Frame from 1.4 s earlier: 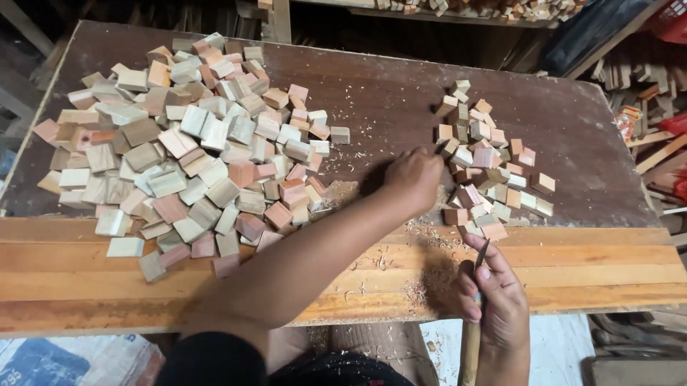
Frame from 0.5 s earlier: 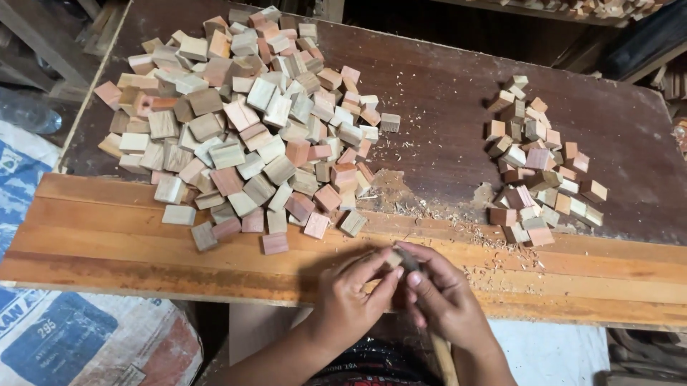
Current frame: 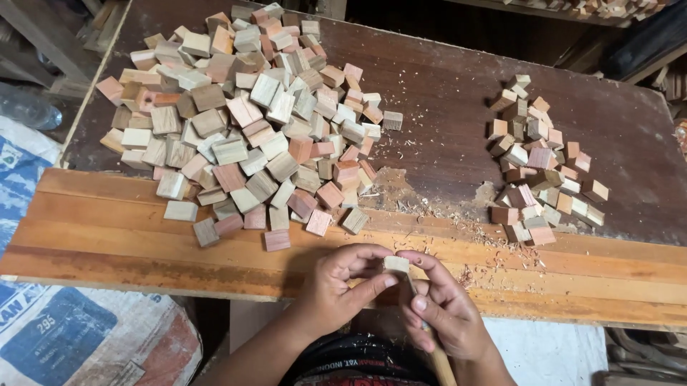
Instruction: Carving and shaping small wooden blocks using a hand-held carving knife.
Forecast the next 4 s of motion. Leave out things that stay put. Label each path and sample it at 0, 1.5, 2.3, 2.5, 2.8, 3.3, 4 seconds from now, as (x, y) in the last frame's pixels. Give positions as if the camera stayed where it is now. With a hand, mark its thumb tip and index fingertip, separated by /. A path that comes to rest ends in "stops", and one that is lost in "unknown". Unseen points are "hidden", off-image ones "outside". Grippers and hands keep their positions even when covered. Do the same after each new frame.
carving knife with wooden handle: (430, 339) (437, 338) (420, 344) (417, 346) (416, 348) (431, 339) (430, 332)
pale tan wooden block: (396, 265) (390, 269) (388, 270) (384, 271) (382, 270) (383, 279) (379, 272)
left hand: (391, 283)/(392, 257) (397, 280)/(398, 254) (381, 291)/(379, 262) (379, 292)/(376, 264) (378, 290)/(377, 260) (378, 302)/(376, 275) (371, 282)/(382, 257)
right hand: (414, 301)/(402, 256) (427, 302)/(399, 260) (401, 308)/(390, 254) (394, 310)/(384, 256) (392, 312)/(384, 254) (417, 293)/(408, 253) (417, 292)/(407, 241)

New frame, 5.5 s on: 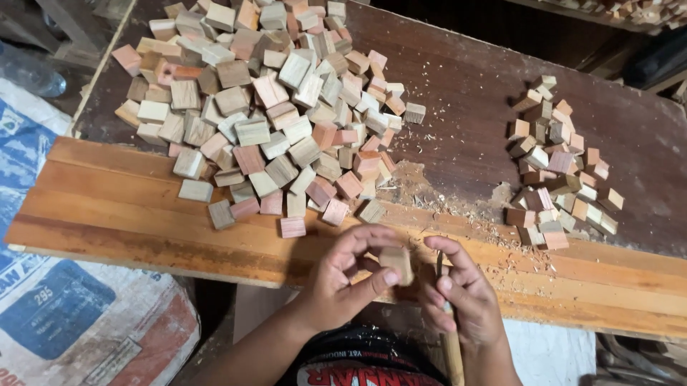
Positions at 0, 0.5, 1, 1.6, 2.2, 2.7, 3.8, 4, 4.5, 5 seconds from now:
carving knife with wooden handle: (449, 326) (449, 328) (432, 336) (440, 337) (442, 335) (446, 341) (440, 342) (441, 342) (447, 338) (452, 322)
pale tan wooden block: (396, 264) (398, 261) (400, 254) (397, 258) (406, 266) (405, 260) (405, 258) (405, 264) (402, 282) (408, 270)
left hand: (392, 276)/(394, 240) (400, 275)/(386, 264) (400, 277)/(392, 254) (397, 273)/(393, 250) (403, 278)/(405, 254) (406, 283)/(403, 244) (403, 278)/(403, 247) (401, 281)/(401, 255) (393, 297)/(400, 275) (398, 284)/(403, 260)
right hand: (442, 283)/(431, 243) (437, 283)/(432, 243) (407, 291)/(403, 244) (427, 296)/(414, 251) (425, 288)/(413, 260) (433, 299)/(423, 246) (420, 295)/(411, 251) (422, 298)/(412, 261) (429, 286)/(414, 262) (440, 272)/(433, 234)

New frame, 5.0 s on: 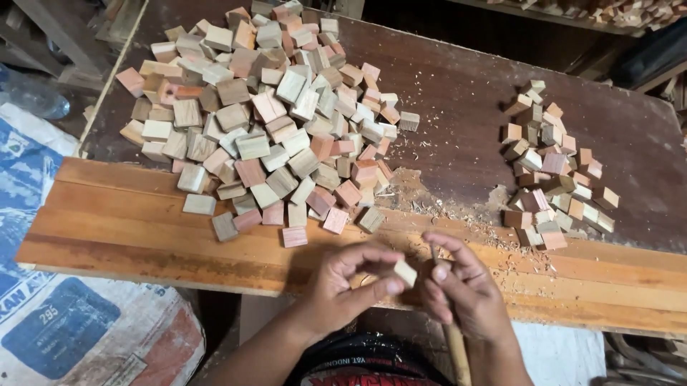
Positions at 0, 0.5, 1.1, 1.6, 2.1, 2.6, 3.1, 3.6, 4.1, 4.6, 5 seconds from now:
carving knife with wooden handle: (451, 324) (448, 259) (561, 319) (472, 327) (446, 334) (452, 337) (443, 348) (448, 348) (446, 351) (443, 336) (452, 343)
pale tan wooden block: (404, 273) (477, 253) (530, 239) stops
salmon-colored wooden block: (365, 172) hidden hidden (425, 246) (403, 259) (406, 257) (404, 269) (405, 267) (411, 274) (408, 255) (407, 262)
left hand: (395, 288)/(399, 265) (355, 134)/(363, 126) (528, 226)/(518, 215) (426, 261)/(426, 238) (410, 270)/(405, 258) (408, 275)/(410, 252) (404, 287)/(395, 264) (403, 288)/(396, 260) (409, 291)/(403, 265) (407, 270)/(409, 240) (409, 280)/(407, 250)
right hand: (437, 275)/(429, 238) (427, 203)/(427, 164) (574, 275)/(574, 232) (456, 276)/(446, 237) (422, 284)/(415, 242) (434, 296)/(426, 245) (420, 307)/(409, 263) (428, 313)/(414, 263) (428, 312)/(416, 271) (425, 295)/(419, 256) (436, 303)/(428, 247)

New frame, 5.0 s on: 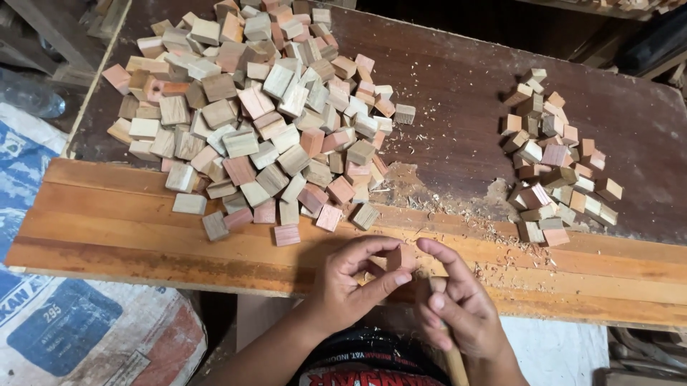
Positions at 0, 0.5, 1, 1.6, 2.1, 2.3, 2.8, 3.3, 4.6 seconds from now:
carving knife with wooden handle: (448, 341) (447, 330) (442, 339) (447, 340) (439, 337) (437, 334) (462, 341) (424, 345) (434, 350)
salmon-colored wooden block: (400, 258) (414, 274) (402, 261) (403, 273) (391, 261) (383, 265) (380, 261) (385, 261) (391, 272)
left hand: (402, 277)/(400, 246) (411, 294)/(415, 262) (402, 281)/(402, 249) (402, 288)/(408, 264) (401, 279)/(397, 254) (393, 279)/(399, 262) (382, 275)/(385, 247) (379, 278)/(383, 239) (385, 288)/(389, 264)
right hand: (431, 300)/(423, 242) (427, 283)/(418, 255) (420, 297)/(408, 254) (427, 299)/(414, 267) (416, 293)/(409, 250) (419, 297)/(413, 258) (454, 291)/(450, 242) (394, 302)/(389, 248) (419, 309)/(403, 259)

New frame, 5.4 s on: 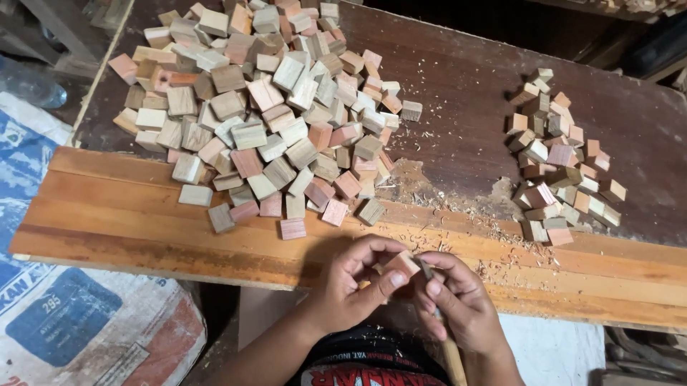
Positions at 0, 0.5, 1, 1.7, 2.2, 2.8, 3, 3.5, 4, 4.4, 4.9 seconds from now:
carving knife with wooden handle: (444, 332) (439, 352) (445, 332) (438, 337) (439, 279) (537, 314) (549, 321) (491, 320) (456, 325) (453, 336) (458, 346)
salmon-colored wooden block: (401, 267) (396, 271) (408, 284) (396, 270) (346, 188) hidden hidden hidden hidden hidden hidden
pink wooden block: hidden hidden hidden hidden hidden hidden hidden (448, 228) (421, 253) (411, 263) (415, 259)
left hand: (402, 279)/(406, 252) (401, 293)/(392, 263) (410, 310)/(401, 272) (390, 276)/(392, 258) (342, 183)/(345, 170) (491, 212)/(526, 200) (526, 201)/(559, 195) (463, 233)/(466, 224) (419, 267)/(414, 258) (420, 274)/(414, 252) (411, 273)/(412, 243)
right hand: (429, 288)/(417, 262) (421, 312)/(408, 259) (425, 284)/(415, 259) (421, 295)/(408, 261) (413, 220)/(405, 177) (549, 263)/(547, 234) (564, 273)/(556, 245) (486, 269)/(481, 229) (439, 271)/(430, 239) (433, 284)/(426, 244) (443, 299)/(429, 242)

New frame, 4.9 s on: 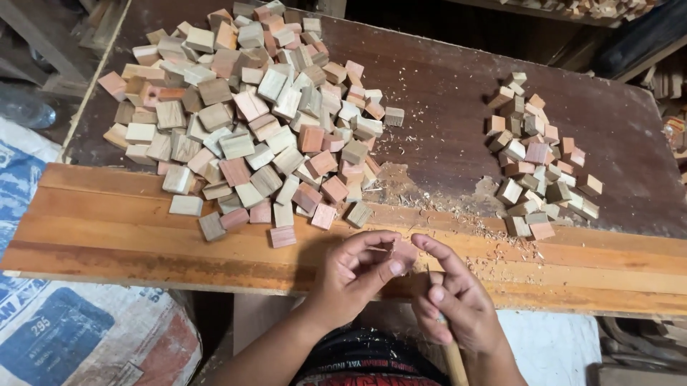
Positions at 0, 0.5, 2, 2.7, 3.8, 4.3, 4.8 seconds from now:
carving knife with wooden handle: (448, 337) (447, 332) (436, 326) (431, 336) (438, 323) (427, 327) (425, 332)
pink wooden block: (403, 254) (402, 258) (394, 248) (390, 266) (386, 258) (386, 252) (387, 250)
left hand: (400, 268)/(400, 239) (397, 272)/(399, 243) (383, 260)/(401, 239) (389, 281)/(387, 256) (371, 262)/(376, 258) (387, 271)/(381, 253) (388, 271)/(386, 244)
right hand: (431, 292)/(416, 239) (433, 286)/(423, 246) (418, 282)/(412, 241) (410, 293)/(401, 264) (427, 277)/(423, 249) (407, 286)/(400, 250) (401, 286)/(394, 248)

